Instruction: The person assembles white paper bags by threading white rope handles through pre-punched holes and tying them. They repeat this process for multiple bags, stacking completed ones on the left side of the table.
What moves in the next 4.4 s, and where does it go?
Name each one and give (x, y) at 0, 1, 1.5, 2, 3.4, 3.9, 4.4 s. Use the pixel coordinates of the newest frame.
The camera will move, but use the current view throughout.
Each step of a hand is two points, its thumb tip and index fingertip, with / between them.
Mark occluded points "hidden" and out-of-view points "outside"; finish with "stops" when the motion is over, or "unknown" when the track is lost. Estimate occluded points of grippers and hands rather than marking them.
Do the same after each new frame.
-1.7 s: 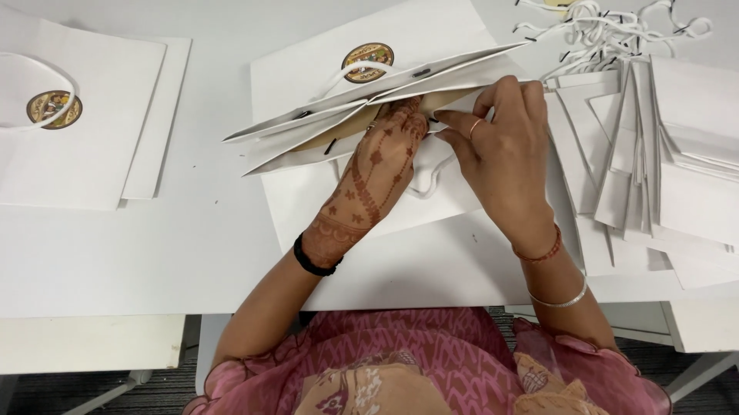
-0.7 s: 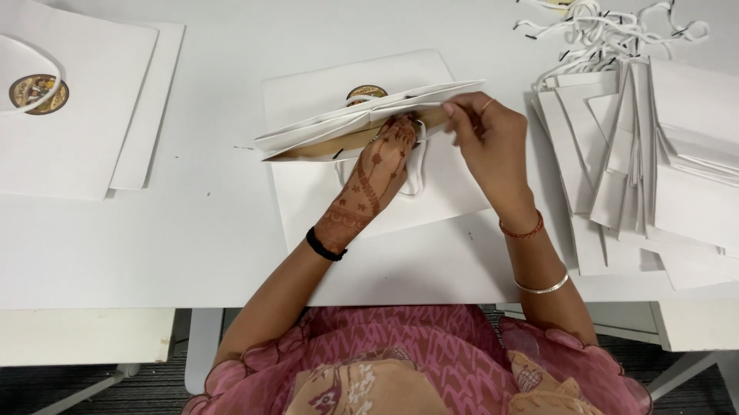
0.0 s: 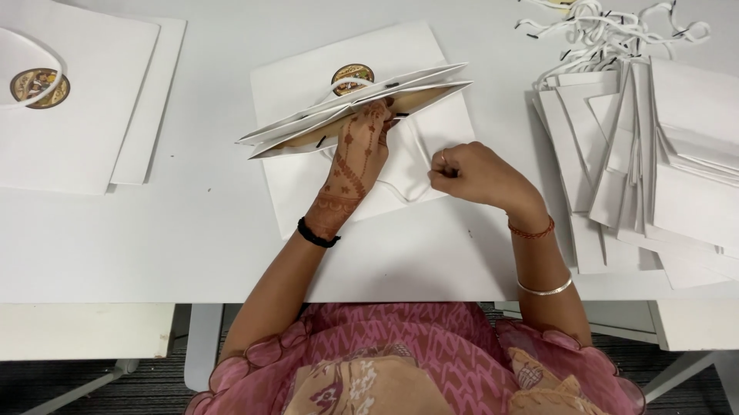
white paper bag with round logo: (363, 129) (427, 113) (446, 95) (396, 121) (455, 62) (427, 56) (441, 73)
white rope handle with black tips: (413, 194) (486, 7) (479, 9) (470, 11) hidden hidden (553, 57)
left hand: (382, 126)/(389, 112) (382, 125)/(364, 113) (417, 79)/(421, 90) (384, 21)/(370, 20) (399, 123)/(385, 114) (402, 124)/(403, 113) (349, 91)/(347, 78)
right hand: (436, 177)/(447, 184) outside unknown

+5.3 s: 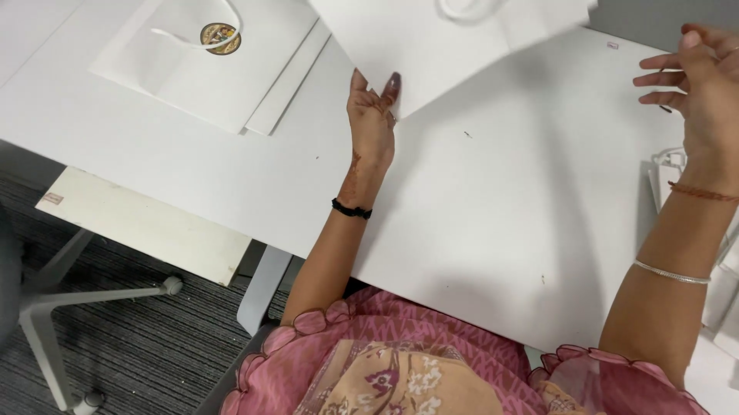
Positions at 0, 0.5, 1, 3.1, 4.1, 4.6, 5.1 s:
white paper bag with round logo: (433, 35) (185, 46) (271, 23) stops
white paper bag with round logo: hidden hidden hidden hidden (520, 122) (514, 133) (527, 153)
left hand: (391, 102)/(371, 61) (289, 30)/(292, 30) (224, 44)/(174, 47) (488, 89)/(504, 124) (439, 88)/(438, 60) (441, 93)/(440, 64) (469, 130)/(469, 91)
right hand: (688, 43)/(682, 33) (649, 59)/(634, 58) (639, 81)/(623, 82) unknown

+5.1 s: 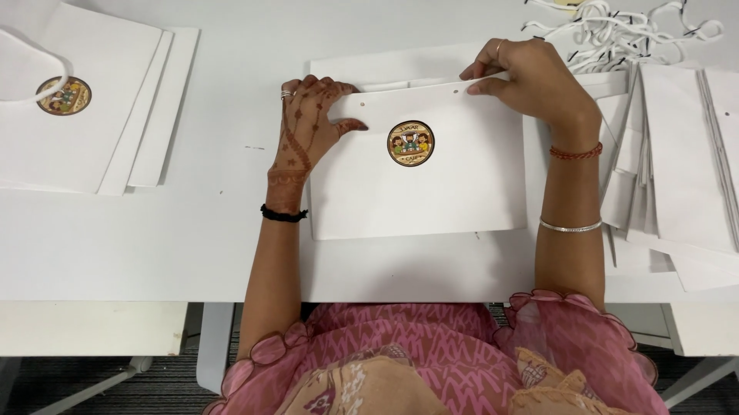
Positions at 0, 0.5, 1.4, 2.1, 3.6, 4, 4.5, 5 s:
white paper bag with round logo: (416, 150) (401, 158) (402, 166) (406, 165) (403, 161) (414, 158) (419, 159) (418, 166)
white rope handle with black tips: hidden hidden (554, 42) (420, 144) (404, 181) (416, 177) (419, 179) (429, 173)
left hand: (367, 129)/(351, 89) (357, 130)/(337, 116) (360, 139)/(344, 123) (359, 130)/(356, 113) (361, 123)/(357, 108) (369, 114)/(368, 98) (370, 117)/(372, 104) (385, 120)/(378, 106)
right hand: (474, 89)/(478, 77) outside (566, 34)/(561, 29) (466, 59)/(465, 31) (370, 116)/(374, 114) (377, 107)/(385, 109) (378, 109)/(382, 108) (386, 112)/(384, 89)

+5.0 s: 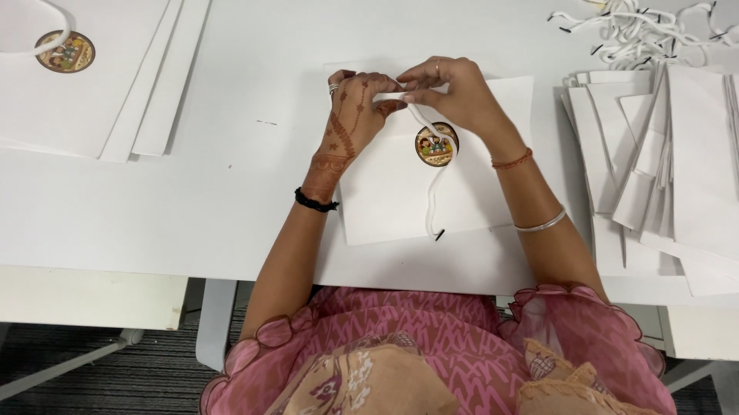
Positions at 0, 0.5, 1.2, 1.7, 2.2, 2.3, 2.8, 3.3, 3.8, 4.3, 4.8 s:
white paper bag with round logo: (433, 156) (442, 131) (438, 121) (439, 121) (443, 122) (444, 121) (453, 123) (392, 111) (385, 131) (389, 131) (389, 137)
white rope handle with black tips: (445, 164) (437, 163) (427, 167) (428, 171) (417, 168) (414, 162) (399, 176) (505, 120) (370, 110) (380, 121) (386, 132)
left hand: (402, 106)/(395, 91) (411, 96)/(416, 92) (411, 107)/(413, 101) (410, 109)/(415, 103) (405, 97)/(406, 96) (403, 90)/(399, 89) (376, 69)/(374, 66) (334, 54)/(335, 58) (328, 74)/(321, 85) (397, 59)/(393, 57) (389, 77)/(399, 69)
right hand: (405, 97)/(405, 73) (425, 85)/(420, 78) (430, 89)/(437, 87) (434, 93)/(440, 96) (429, 75)/(438, 77) (437, 80)/(453, 87) (412, 202)/(420, 213) (591, 161)/(592, 176) (689, 86)/(687, 102) (445, 108)/(448, 96) (431, 101)/(429, 94)

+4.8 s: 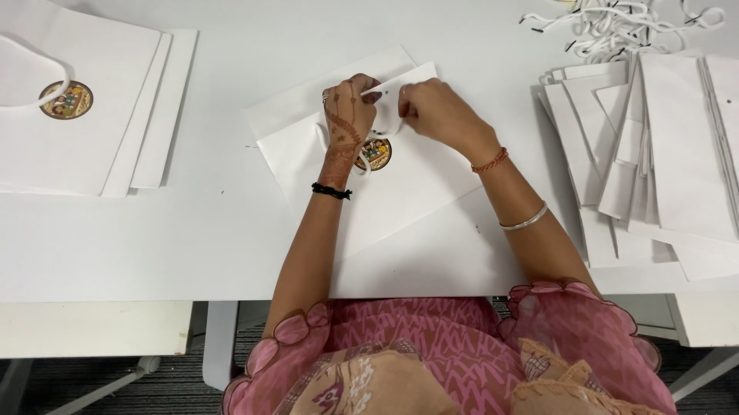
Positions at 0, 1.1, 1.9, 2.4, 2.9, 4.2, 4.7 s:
white paper bag with round logo: (372, 156) (375, 159) (374, 132) (373, 131) (387, 132) (416, 147) (458, 152)
white rope handle with black tips: (367, 152) (369, 159) (345, 142) (339, 139) (390, 129) (414, 151) (399, 157)
left hand: (366, 99)/(375, 91) (377, 98)/(379, 91) (424, 97)/(424, 101) (426, 101)/(423, 99) (416, 91)/(410, 90) (423, 85)/(416, 83) (416, 67)/(414, 52)
right hand: (407, 119)/(404, 113) (394, 100)/(400, 98) (432, 90)/(428, 81) (428, 71)/(426, 63) (447, 70)/(448, 69) (536, 84)/(517, 32) (606, 22)/(579, 8)

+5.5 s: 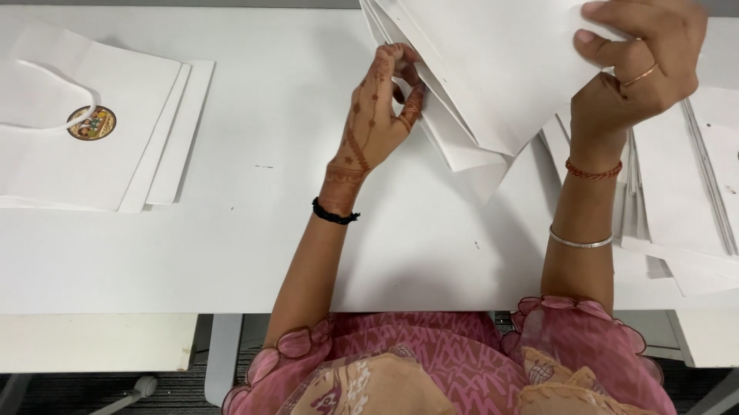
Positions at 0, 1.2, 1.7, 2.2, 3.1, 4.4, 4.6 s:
white paper bag with round logo: (491, 75) (478, 90) (435, 67) (409, 79) (422, 77) (434, 82) (434, 83)
white rope handle with black tips: hidden (413, 180) (396, 170) (405, 167) (421, 160) (429, 158) (429, 158)
white rope handle with black tips: hidden hidden hidden (575, 48) (611, 73) (451, 151) (451, 152)
left hand: (411, 87)/(411, 47) (367, 96)/(383, 80) (323, 80)/(335, 76) (332, 100)/(333, 101) (357, 95)/(346, 84) (387, 88)/(377, 79) (385, 89)/(375, 80)
right hand: (577, 20)/(584, 49) (575, 36)/(583, 62) (602, 8)/(612, 5) (551, 81)/(555, 78) (711, 40)/(696, 45) (420, 79)/(420, 77) (421, 80)/(418, 77)

